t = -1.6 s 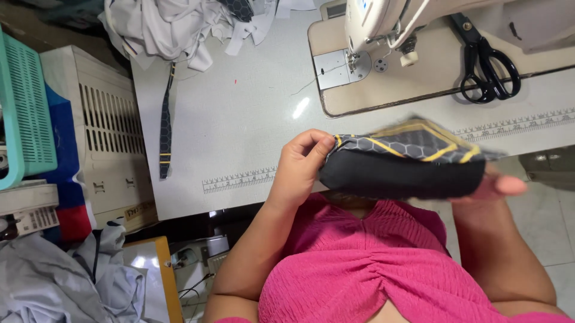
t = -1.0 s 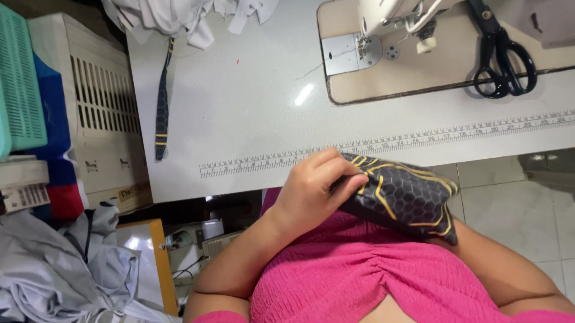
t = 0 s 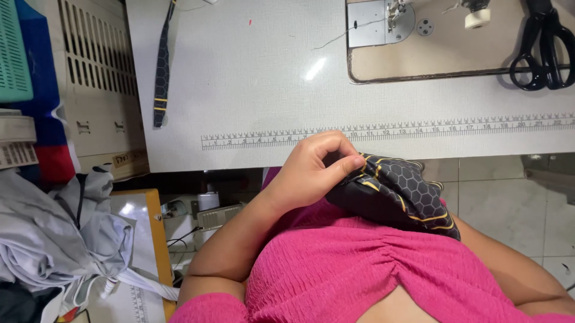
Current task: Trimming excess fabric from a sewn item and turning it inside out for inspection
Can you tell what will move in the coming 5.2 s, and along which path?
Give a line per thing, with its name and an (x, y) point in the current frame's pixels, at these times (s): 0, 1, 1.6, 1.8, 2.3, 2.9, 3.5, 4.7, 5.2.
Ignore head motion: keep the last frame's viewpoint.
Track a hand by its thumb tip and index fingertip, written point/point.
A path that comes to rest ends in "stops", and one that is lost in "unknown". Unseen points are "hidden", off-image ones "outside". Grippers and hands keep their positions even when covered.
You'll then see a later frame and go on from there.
black sewn fabric item with hexagon pattern and yellow lines: (395, 193) (399, 183) (398, 181) (397, 181) (397, 175) (373, 180) (384, 173) (383, 155) (376, 144)
left hand: (362, 158)/(358, 163) (380, 202)/(385, 165) (374, 180)/(375, 143) (372, 184)/(366, 150) (375, 172)/(378, 148) (377, 161)/(363, 141) (382, 155)/(372, 145) (378, 143)/(376, 131) (368, 131)/(357, 107)
right hand: (431, 172)/(411, 151) (426, 169)/(405, 152) (420, 182)/(398, 165) (426, 160)/(395, 141) (430, 165)/(393, 145) (404, 159)/(395, 136) (427, 127)/(413, 141) (443, 115)/(421, 126) (404, 124)/(397, 120)

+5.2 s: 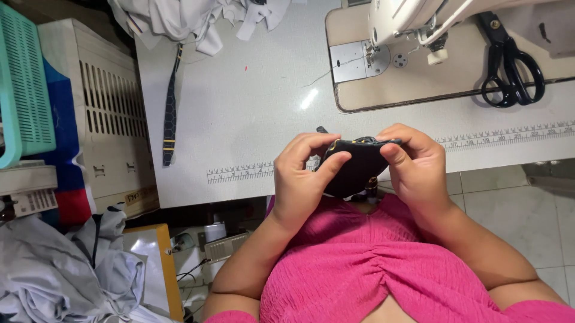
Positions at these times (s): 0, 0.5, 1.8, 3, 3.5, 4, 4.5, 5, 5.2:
black sewn fabric item with hexagon pattern and yellow lines: (359, 166) (357, 163) (355, 166) (361, 146) (352, 151) (364, 156) (354, 130) (337, 146) (341, 147)
left hand: (350, 155)/(338, 135) (357, 161)/(341, 155) (354, 155)/(345, 151) (367, 150)/(362, 111) (349, 130)/(332, 91) (354, 115)/(347, 114) (317, 117)/(298, 89) (327, 147)/(336, 125) (331, 160)/(337, 136)
right hand: (383, 146)/(378, 143) (385, 143)/(379, 137) (378, 140)/(375, 140) (390, 116)/(390, 106) (371, 122)/(376, 111) (369, 103)/(374, 98) (376, 125)/(376, 106) (380, 146)/(399, 103) (359, 157)/(376, 105)

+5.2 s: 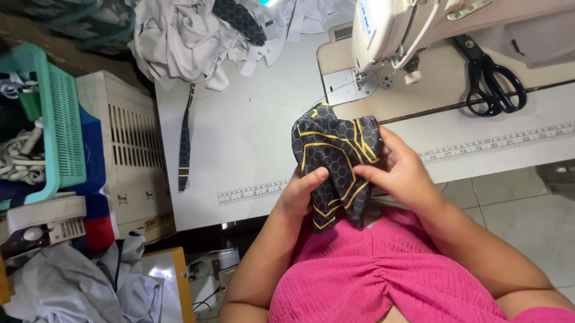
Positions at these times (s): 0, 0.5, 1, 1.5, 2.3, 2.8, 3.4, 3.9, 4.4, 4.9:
black sewn fabric item with hexagon pattern and yellow lines: (337, 161) (352, 154) (356, 164) (359, 164) (362, 160) (350, 155) (351, 160) (355, 164) (355, 163) (368, 157)
left hand: (328, 175)/(333, 152) (337, 199)/(313, 107) (328, 169)/(293, 109) (337, 177)/(311, 119) (319, 159)/(317, 150) (325, 180)/(322, 170) (331, 174)/(320, 131) (351, 201)/(346, 154) (341, 193)/(339, 149) (316, 190)/(276, 120)
right hand: (354, 170)/(365, 122) (391, 136)/(388, 135) (398, 146)/(387, 139) (367, 141)/(369, 133) (412, 135)/(407, 126) (384, 173)/(373, 147) (369, 181)/(362, 171) (367, 167)/(364, 157) (372, 159)/(370, 149) (393, 127)/(394, 121)

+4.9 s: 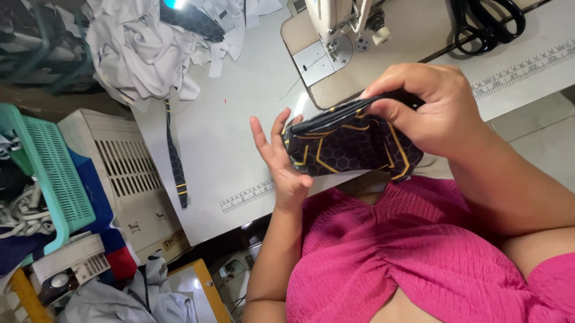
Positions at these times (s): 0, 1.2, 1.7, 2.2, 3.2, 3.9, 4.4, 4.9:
black sewn fabric item with hexagon pattern and yellow lines: (352, 139) (364, 127) (373, 143) (398, 106) (371, 159) (365, 147) (359, 150) (333, 157)
large black tailor's scissors: (476, 13) (476, 13) (476, 13) (476, 13) (476, 13) (476, 13) (476, 13) outside
left hand: (306, 187)/(252, 121) (340, 140)/(278, 90) (352, 122)/(324, 100) (366, 148)/(330, 85) (327, 161)/(312, 109) (321, 163)/(303, 113) (343, 170)/(325, 137) (340, 169)/(314, 128)
right hand: (369, 103)/(369, 95) (402, 95)/(396, 79) (378, 104)/(377, 97) (421, 69)/(420, 65) (408, 156)/(417, 145) (407, 119)/(408, 117) (402, 113)/(399, 106) (465, 43)/(491, 22)

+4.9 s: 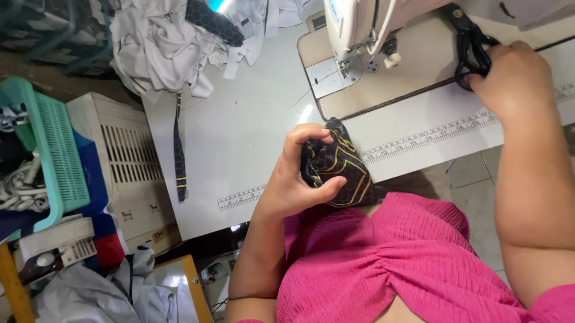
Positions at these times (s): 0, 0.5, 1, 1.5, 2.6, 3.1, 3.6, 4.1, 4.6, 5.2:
black sewn fabric item with hexagon pattern and yellow lines: (337, 165) (325, 177) (324, 182) (324, 182) (334, 181) (330, 174) (331, 173) (337, 168) (333, 170) (330, 170)
large black tailor's scissors: (467, 31) (470, 223) (426, 234) (423, 232) (432, 216) (425, 224) (428, 222) (434, 213) (439, 209) (419, 192)
left hand: (341, 177)/(323, 136) (337, 200)/(327, 133) (339, 206)/(333, 137) (339, 207)/(335, 140) (345, 208)/(343, 131) (341, 192)/(325, 120) (342, 186)/(319, 118) (340, 182)/(323, 119) (342, 181)/(317, 114) (347, 188)/(315, 111)
right hand: (464, 78)/(489, 62) (506, 267)/(486, 248) (483, 275)/(450, 264) (476, 278)/(454, 263) (489, 272)/(447, 234) (493, 272)/(453, 254) (483, 278)/(449, 246) (473, 272)/(468, 230) (494, 274)/(469, 234) (450, 235)/(462, 202)

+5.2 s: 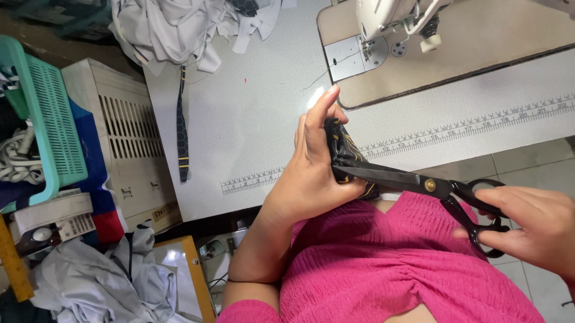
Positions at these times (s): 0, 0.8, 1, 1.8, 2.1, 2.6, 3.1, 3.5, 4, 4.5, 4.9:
large black tailor's scissors: (436, 188) (441, 183) (441, 181) (445, 178) (445, 179) (497, 136) (530, 43) (523, 33) stops
left hand: (361, 179)/(335, 92) (360, 174)/(334, 94) (360, 173)/(335, 94) (362, 173)/(337, 95) (360, 176)/(337, 94) (358, 172)/(335, 93) (357, 176)/(328, 99) (369, 180)/(362, 111) (368, 186)/(370, 123) (362, 188)/(361, 107) (344, 179)/(351, 104)
right hand: (460, 233)/(478, 200) (480, 217)/(489, 194) (477, 214)/(488, 192) (483, 210)/(499, 186) (473, 217)/(496, 187) (522, 192)/(536, 186) (512, 97)/(556, 77) (468, 105)/(470, 90) (358, 173)/(361, 171) (350, 167)/(354, 154) (366, 158)/(371, 158)

